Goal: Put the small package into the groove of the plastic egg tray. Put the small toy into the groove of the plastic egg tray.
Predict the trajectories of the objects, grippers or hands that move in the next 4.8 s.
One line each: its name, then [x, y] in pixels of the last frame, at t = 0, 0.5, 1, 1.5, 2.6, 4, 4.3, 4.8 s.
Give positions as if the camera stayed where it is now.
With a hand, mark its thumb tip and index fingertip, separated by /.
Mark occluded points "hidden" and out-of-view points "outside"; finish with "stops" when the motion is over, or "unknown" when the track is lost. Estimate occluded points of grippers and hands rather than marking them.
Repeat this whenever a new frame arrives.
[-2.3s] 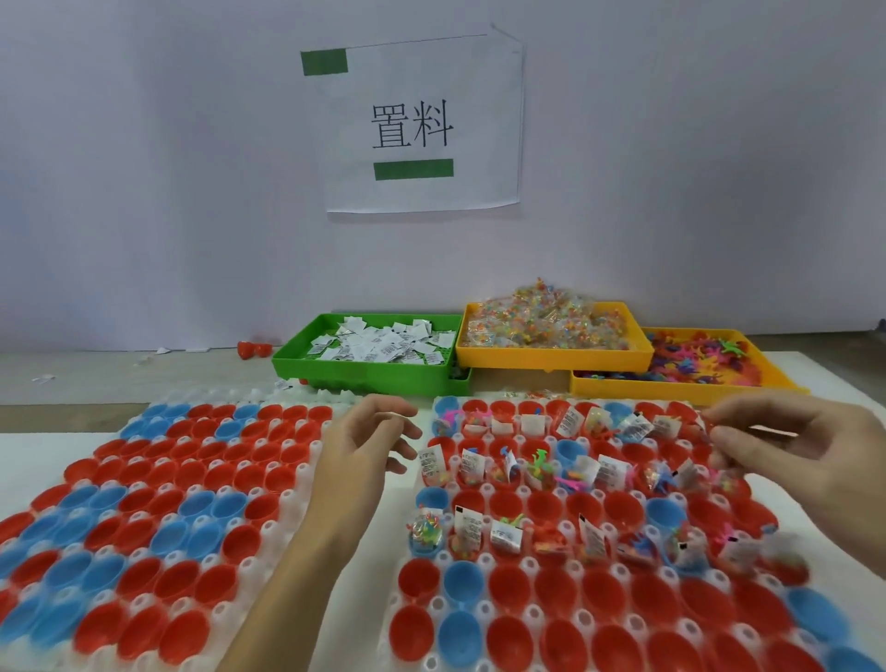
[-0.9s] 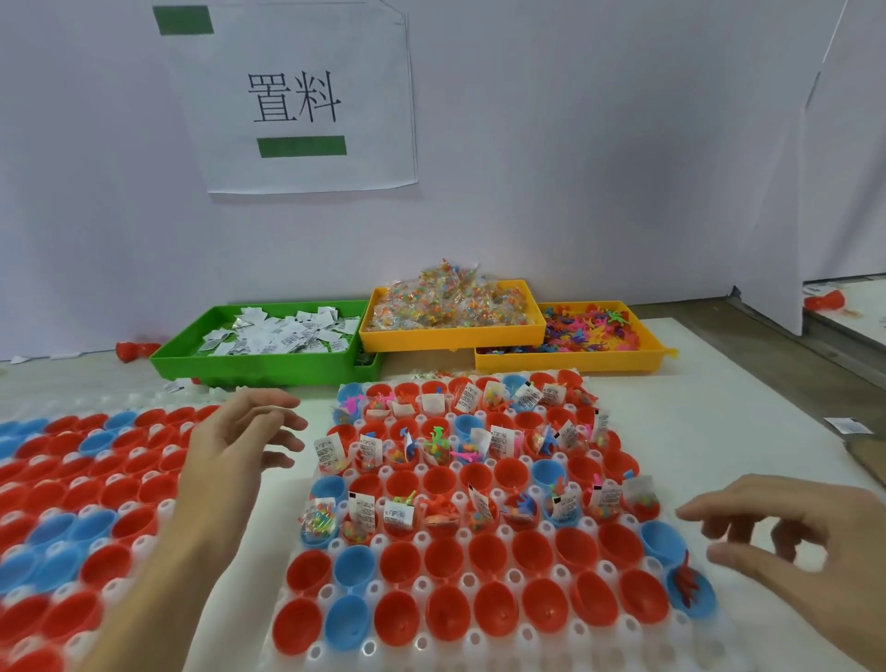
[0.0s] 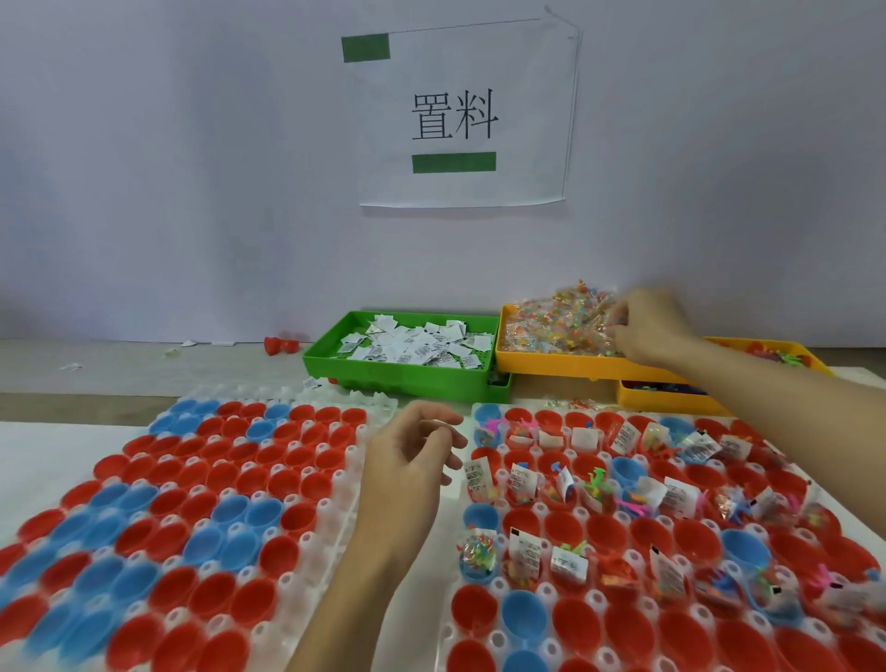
small white printed packet: hidden hidden hidden hidden hidden hidden [469, 341] [499, 447]

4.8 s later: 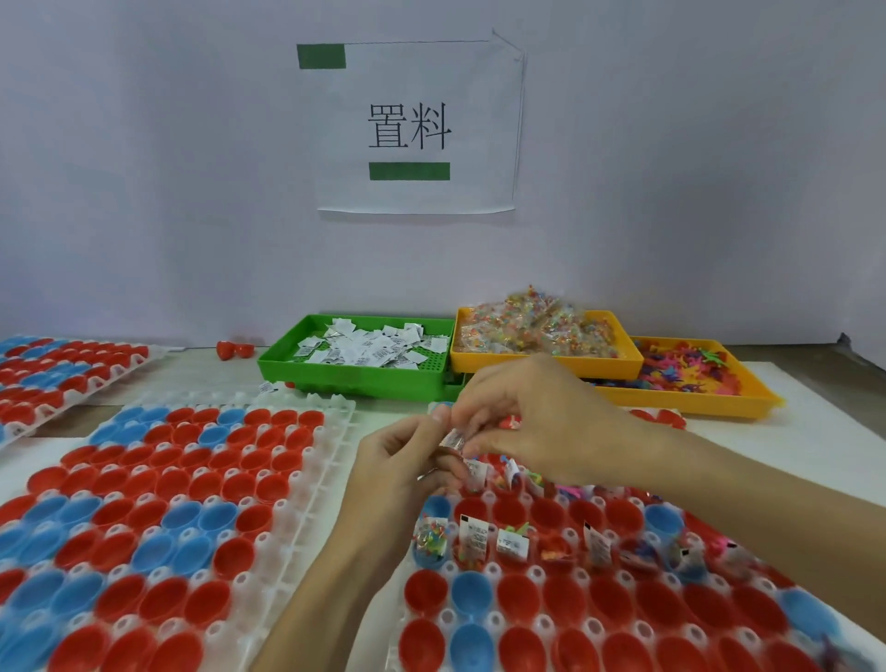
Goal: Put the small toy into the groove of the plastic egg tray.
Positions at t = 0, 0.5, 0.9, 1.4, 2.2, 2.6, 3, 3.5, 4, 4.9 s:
small white printed packet: [451, 441] [473, 424] [567, 425] outside outside outside stops
small orange-red toy: hidden hidden hidden hidden hidden hidden hidden hidden [665, 342] [636, 520]
left hand: [451, 411]/[472, 432] [460, 428]/[455, 399] [450, 426]/[445, 404] [416, 414]/[426, 406] [410, 415]/[421, 407] [410, 415]/[420, 405] [396, 414]/[415, 412] [388, 410]/[414, 411] [411, 415]/[441, 417] [527, 465]/[527, 442]
right hand: [459, 444]/[445, 426] [470, 438]/[462, 398] [571, 424]/[564, 410] [883, 657]/[854, 645] outside outside/[819, 621] [717, 369]/[706, 369] [683, 386]/[681, 387] [667, 342]/[659, 346] [636, 503]/[634, 505]

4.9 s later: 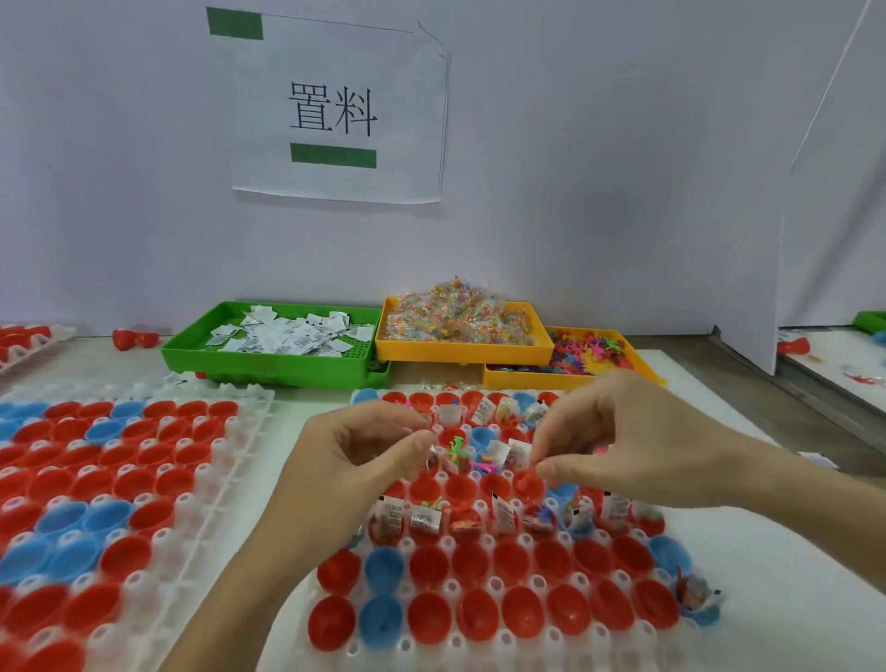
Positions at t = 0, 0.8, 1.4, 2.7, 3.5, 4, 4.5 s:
small orange-red toy: [529, 484] [641, 571] hidden [642, 596] stops
clear packet of colorful beads: hidden hidden hidden [561, 408] [554, 401] [576, 427] [644, 554]
left hand: [433, 439]/[435, 418] [401, 427]/[417, 420] [454, 327]/[461, 318] [569, 391]/[572, 382] [581, 403]/[569, 393] [613, 444]/[610, 425] [618, 481]/[607, 430]
right hand: [530, 469]/[528, 471] [641, 574]/[628, 557] [642, 366]/[624, 359] [576, 397]/[571, 393] [578, 401]/[564, 403] [605, 441]/[593, 432] [653, 535]/[660, 544]

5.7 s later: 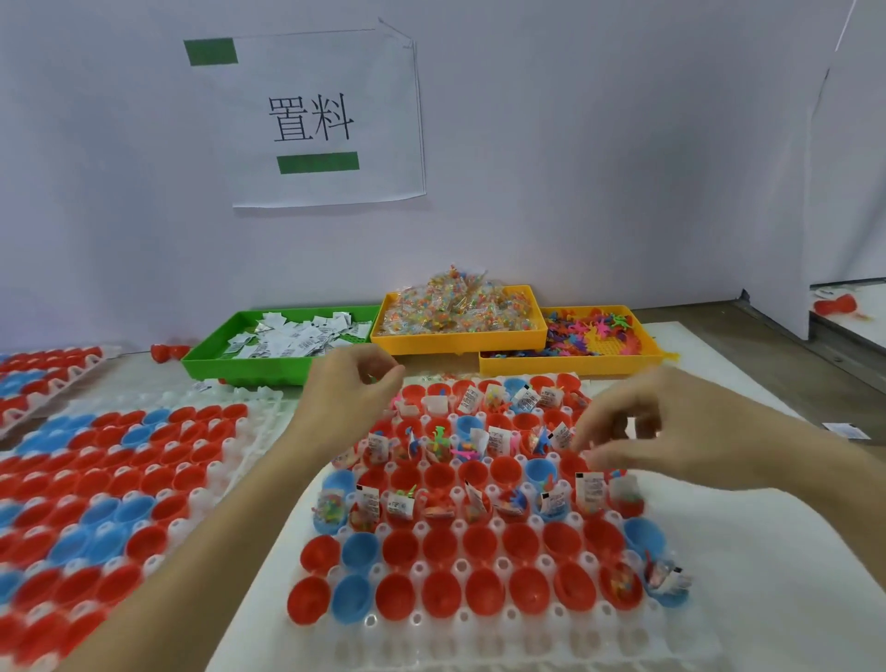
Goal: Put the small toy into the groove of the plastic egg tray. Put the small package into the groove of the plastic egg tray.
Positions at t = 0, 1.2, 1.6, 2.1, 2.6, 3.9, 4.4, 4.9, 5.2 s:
small white printed packet: hidden hidden [489, 380] [511, 412] [578, 498] [616, 590] stops
left hand: [401, 365]/[404, 374] [337, 300]/[333, 308] [472, 358]/[481, 364] [501, 406]/[510, 393] [492, 409]/[498, 409] [470, 397]/[481, 398] [426, 391]/[447, 390] [414, 393]/[432, 390] [411, 389]/[431, 385]
right hand: [575, 465]/[575, 464] [600, 366]/[585, 367] [557, 375]/[534, 369] [518, 406]/[512, 406] [564, 474]/[561, 481] [593, 597]/[606, 578] [604, 317]/[597, 313] [590, 333]/[592, 317] [577, 329]/[582, 317]

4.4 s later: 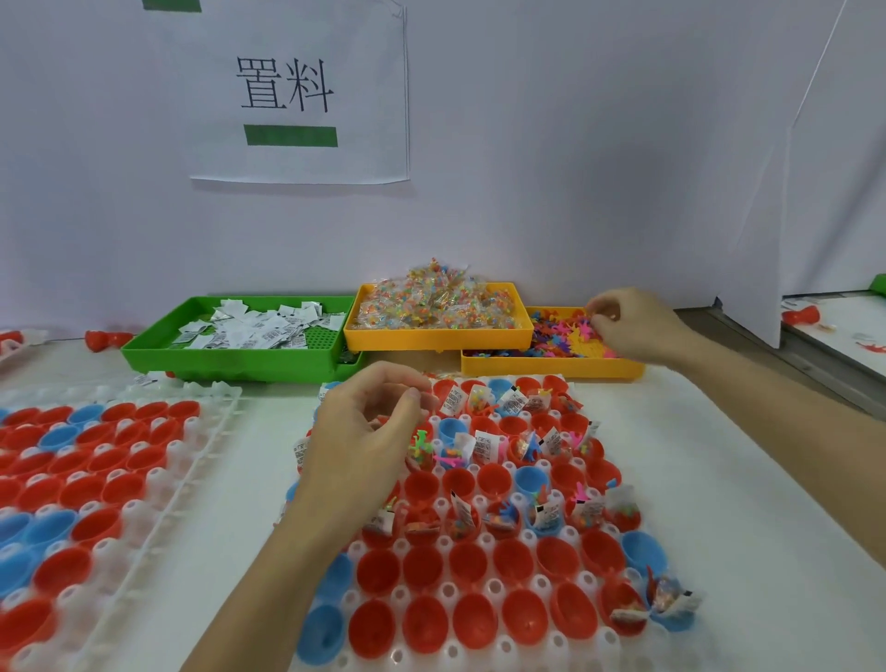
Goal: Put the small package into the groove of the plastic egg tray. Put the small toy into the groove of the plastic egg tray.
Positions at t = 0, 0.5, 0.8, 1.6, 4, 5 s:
small pink toy: hidden hidden [573, 314] [548, 337] [564, 589] [575, 587]
left hand: [411, 391]/[436, 391] [396, 393]/[418, 390] [393, 388]/[417, 384] [423, 393]/[446, 394] [552, 535]/[542, 525] [387, 377]/[398, 407]
right hand: [592, 318]/[584, 314] [573, 334]/[575, 318] [561, 329]/[566, 318] [550, 341]/[537, 323] [556, 568]/[548, 553] [561, 453]/[551, 455]

